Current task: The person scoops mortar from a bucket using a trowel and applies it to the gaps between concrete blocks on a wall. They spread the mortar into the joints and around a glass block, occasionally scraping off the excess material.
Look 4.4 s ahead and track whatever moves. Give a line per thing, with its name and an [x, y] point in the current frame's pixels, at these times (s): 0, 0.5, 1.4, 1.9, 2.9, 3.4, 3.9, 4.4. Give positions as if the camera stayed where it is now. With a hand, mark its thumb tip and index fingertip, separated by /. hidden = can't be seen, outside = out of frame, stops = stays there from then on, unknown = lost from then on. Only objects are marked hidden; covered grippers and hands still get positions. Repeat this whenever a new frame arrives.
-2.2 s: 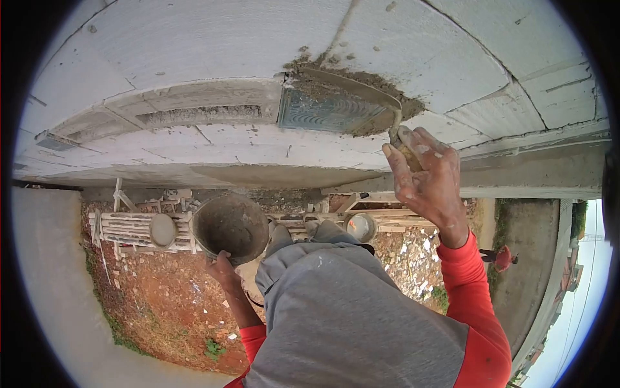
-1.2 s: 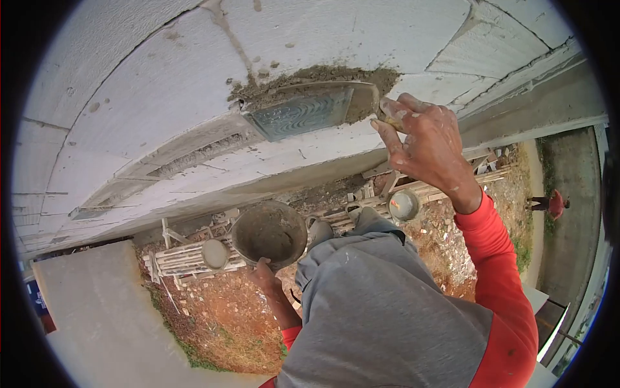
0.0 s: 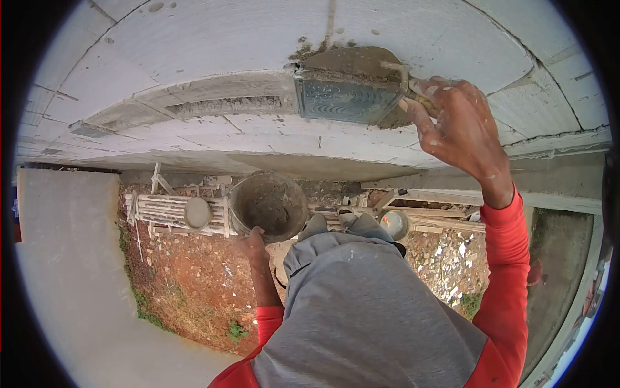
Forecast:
metal trowel with wooden handle: [386, 72] [340, 161] [332, 161] [328, 156] [366, 79] [344, 70] [363, 63] [387, 77]
dark mortar bucket with wire handle: [268, 207] [278, 201] [285, 185] [268, 204] [258, 217] stops
left hand: [259, 231]/[252, 222] [265, 221]/[262, 211] [272, 209]/[265, 192] [260, 226]/[253, 212] [250, 239]/[247, 231] stops
right hand: [415, 106]/[425, 89] [367, 186]/[378, 174] [347, 182]/[364, 182] [361, 159]/[363, 172] [397, 117]/[397, 105] [371, 109]/[382, 106] [370, 121]/[385, 121] [402, 128]/[411, 117]

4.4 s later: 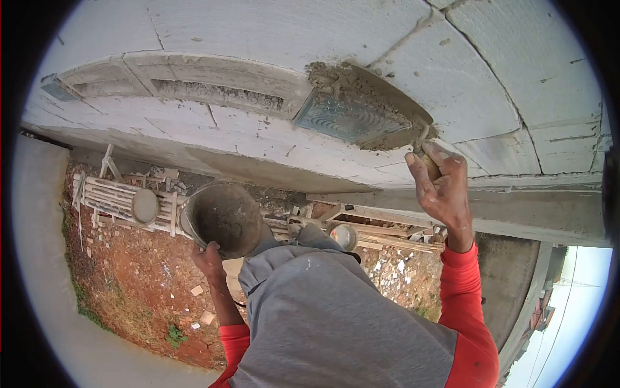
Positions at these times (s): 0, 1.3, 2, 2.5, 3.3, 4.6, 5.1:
metal trowel with wooden handle: [407, 112] [393, 113] [454, 133] [390, 111] [415, 119] [409, 115] [418, 168]
dark mortar bucket with wire handle: [223, 219] [232, 216] [237, 221] [233, 217] [233, 219] [244, 227] [256, 223]
left hand: [216, 244]/[211, 235] [221, 242]/[214, 228] [226, 246]/[218, 235] [224, 242]/[216, 231] [222, 244]/[215, 232] [236, 254]/[225, 244] [247, 250]/[236, 240]
right hand: [411, 158]/[418, 150] [402, 150]/[406, 145] [447, 171]/[444, 167] [391, 157]/[397, 150] [425, 159]/[430, 152] [407, 152]/[412, 141] [423, 195]/[425, 188]

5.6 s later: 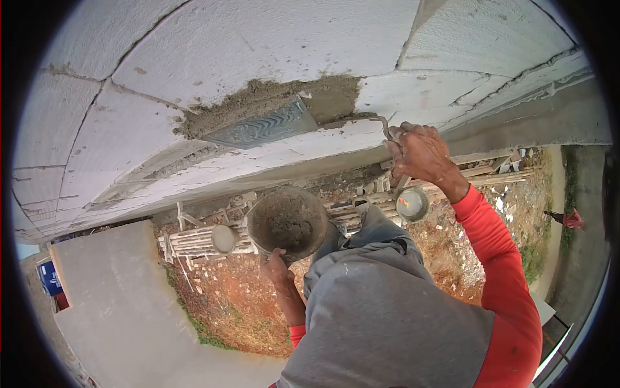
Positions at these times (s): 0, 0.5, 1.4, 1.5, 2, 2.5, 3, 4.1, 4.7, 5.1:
metal trowel with wooden handle: [370, 120] [371, 144] [395, 187] [379, 201] [370, 228] [378, 228] [355, 241] [453, 153] [453, 142] [458, 154]
dark mortar bucket with wire handle: [288, 224] [304, 216] [377, 187] [375, 188] [371, 207] [365, 214] [369, 222] [303, 208] [330, 210] [337, 207]
left hand: [281, 250]/[272, 242] [295, 242]/[286, 230] [355, 202]/[349, 188] [351, 198]/[347, 184] [343, 213]/[348, 187] [337, 214]/[345, 198] [342, 224]/[350, 210] [281, 226]/[283, 207] [308, 223]/[309, 208] [319, 218]/[319, 202]
right hand: [393, 150]/[398, 137] [395, 189]/[395, 166] [390, 213]/[395, 207] [381, 223]/[386, 216] [372, 239]/[370, 246] [374, 250]/[376, 257] [356, 254]/[355, 265] [430, 153]/[432, 153] [435, 147]/[430, 155] [452, 166]/[441, 158]

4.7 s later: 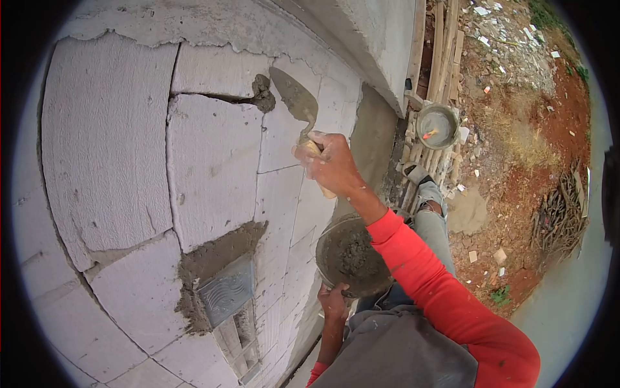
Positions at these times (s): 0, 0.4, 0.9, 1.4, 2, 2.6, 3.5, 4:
metal trowel with wooden handle: [305, 116] [298, 138] [359, 172] [397, 208] [366, 250] [311, 130] [320, 192] [277, 154]
dark mortar bucket with wire handle: [354, 256] [354, 250] [358, 240] [369, 228] [364, 234] [336, 274] [350, 260] [340, 266]
left hand: [346, 286]/[337, 274] [347, 276]/[337, 263] [347, 263]/[338, 250] [348, 253]/[341, 234] [349, 263]/[341, 243] [331, 298]/[320, 282] [339, 288]/[329, 269] [333, 295]/[323, 281]
right hand: [300, 151]/[309, 160] [302, 165]/[291, 173] [336, 167]/[339, 160] [414, 238]/[415, 229] [382, 275]/[381, 275] [294, 175]/[302, 181] [314, 218]/[322, 211] [265, 178]/[272, 183]

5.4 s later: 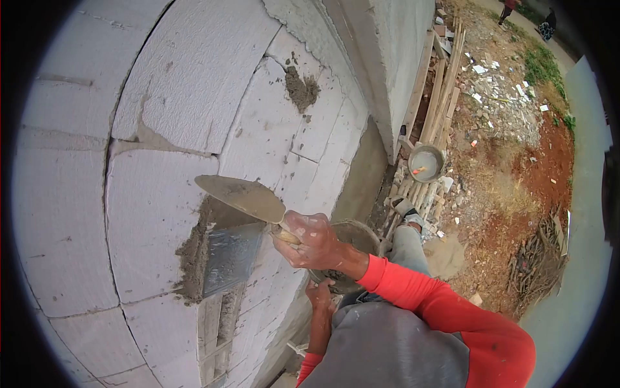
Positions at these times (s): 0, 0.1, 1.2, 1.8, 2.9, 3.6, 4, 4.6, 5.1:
metal trowel with wooden handle: [263, 210] [280, 219] [322, 90] [327, 214] [316, 156] [333, 131] [334, 133] [337, 120] [326, 108]
dark mortar bucket with wire handle: [346, 254] [343, 258] [340, 252] [334, 262] [346, 246] [343, 250] [341, 257] [340, 267] [343, 261]
right hand: [279, 229]/[281, 218] [296, 236]/[299, 226] [324, 120]/[314, 103] [331, 231]/[334, 214] [326, 160]/[325, 176] [334, 145]/[327, 144] [329, 163]/[338, 156] [343, 125]/[338, 145] [327, 111]/[325, 131]

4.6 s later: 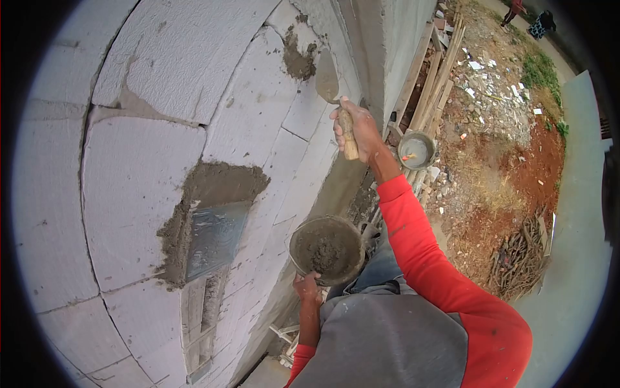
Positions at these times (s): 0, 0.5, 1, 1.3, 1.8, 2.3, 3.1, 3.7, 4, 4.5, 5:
metal trowel with wooden handle: [334, 97] [323, 84] [305, 89] [315, 97] [319, 118] [300, 85] [297, 109] [284, 117] [347, 198] [351, 208] [308, 279]
dark mortar bucket with wire handle: [327, 250] [330, 244] [329, 244] [327, 243] [322, 241] [320, 244] [319, 248] [318, 250] [309, 249] [298, 269] [294, 288]
left hand: [318, 273]/[308, 264] [319, 272]/[309, 258] [319, 270]/[310, 258] [317, 269]/[308, 257] [314, 266]/[305, 255] [313, 269]/[303, 261] [313, 272]/[304, 265] [312, 274]/[302, 265] [307, 274]/[300, 268] [304, 289]/[301, 285] [308, 305]/[298, 302]
right hand: [341, 102]/[334, 123] [325, 87]/[320, 108] [312, 90]/[305, 109] [321, 94]/[312, 112] [325, 117]/[320, 135] [309, 85]/[303, 105] [310, 113]/[306, 133] [294, 116]/[291, 138] [349, 197]/[350, 212] [365, 226]/[368, 221] [323, 278]/[313, 271]

